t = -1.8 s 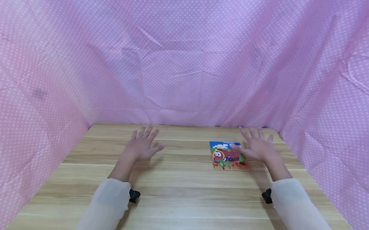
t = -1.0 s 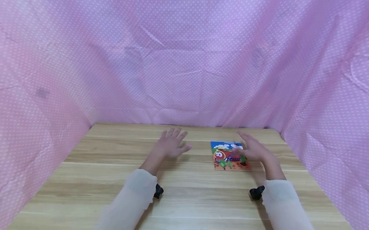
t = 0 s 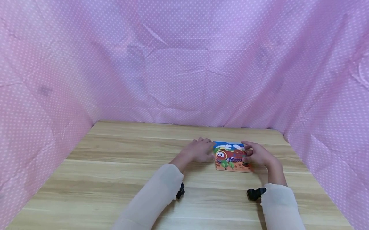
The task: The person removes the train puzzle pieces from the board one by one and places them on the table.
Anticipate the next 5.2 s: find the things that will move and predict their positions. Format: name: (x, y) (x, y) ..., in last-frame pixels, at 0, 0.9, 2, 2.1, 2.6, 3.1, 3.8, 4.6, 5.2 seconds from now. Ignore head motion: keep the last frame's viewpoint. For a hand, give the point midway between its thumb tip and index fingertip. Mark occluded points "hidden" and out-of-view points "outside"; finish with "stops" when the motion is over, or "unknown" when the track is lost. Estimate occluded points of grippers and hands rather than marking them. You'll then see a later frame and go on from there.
left hand: (215, 151) (219, 150) (218, 148) (218, 148) (218, 148) (218, 147) (218, 147) (219, 146) (217, 141)
right hand: (241, 152) (243, 156) (243, 156) (243, 156) (243, 156) (243, 155) (233, 152) stops

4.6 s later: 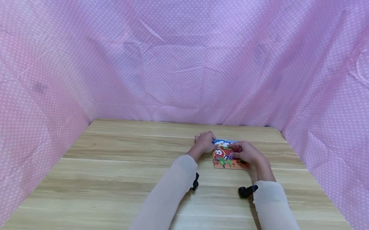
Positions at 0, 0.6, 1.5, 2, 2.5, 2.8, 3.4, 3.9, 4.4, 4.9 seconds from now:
puzzle corner piece with sky, cloud and train chimney: (219, 143) (218, 141) (191, 134) (170, 131) (150, 132) (142, 135) (147, 139) stops
left hand: (217, 144) (214, 139) (188, 132) (166, 130) (144, 130) (136, 133) (141, 137) (140, 139) (148, 133) (173, 132)

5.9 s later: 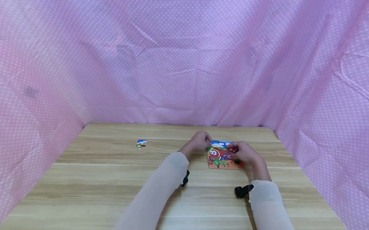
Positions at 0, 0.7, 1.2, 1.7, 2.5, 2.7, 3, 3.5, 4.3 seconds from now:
left hand: (210, 144) (216, 149) (217, 149) (216, 148) (217, 146) (217, 146) (217, 146) (217, 146) (213, 141)

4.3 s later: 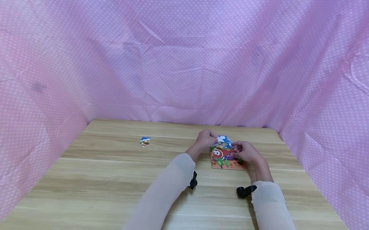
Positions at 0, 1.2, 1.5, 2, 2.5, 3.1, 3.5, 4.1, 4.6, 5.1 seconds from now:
puzzle edge piece with blue sky and white cloud: (223, 140) (188, 131) (178, 132) (165, 138) stops
left hand: (216, 140) (181, 132) (170, 133) (157, 138) (155, 141) (155, 140) (171, 137) (206, 139) (223, 144) (231, 149)

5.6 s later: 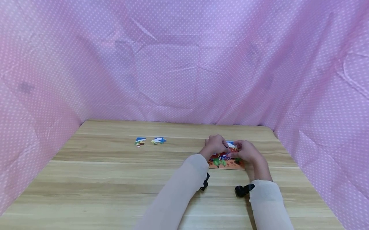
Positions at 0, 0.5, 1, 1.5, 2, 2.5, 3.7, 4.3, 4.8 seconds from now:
puzzle corner piece with cloud and red train car: (232, 146) (232, 146) (233, 145) (230, 144) (220, 136) (211, 135) (178, 135) (175, 139) (175, 140)
left hand: (229, 151) (229, 151) (228, 151) (228, 149) (217, 141) (208, 140) (173, 139) (170, 142) (171, 143)

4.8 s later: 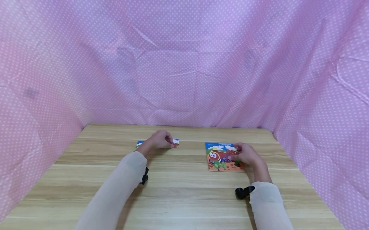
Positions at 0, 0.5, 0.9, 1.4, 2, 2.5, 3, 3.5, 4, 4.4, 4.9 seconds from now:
left hand: (171, 146) (187, 144) (204, 149) (215, 156) (215, 157) (215, 157) stops

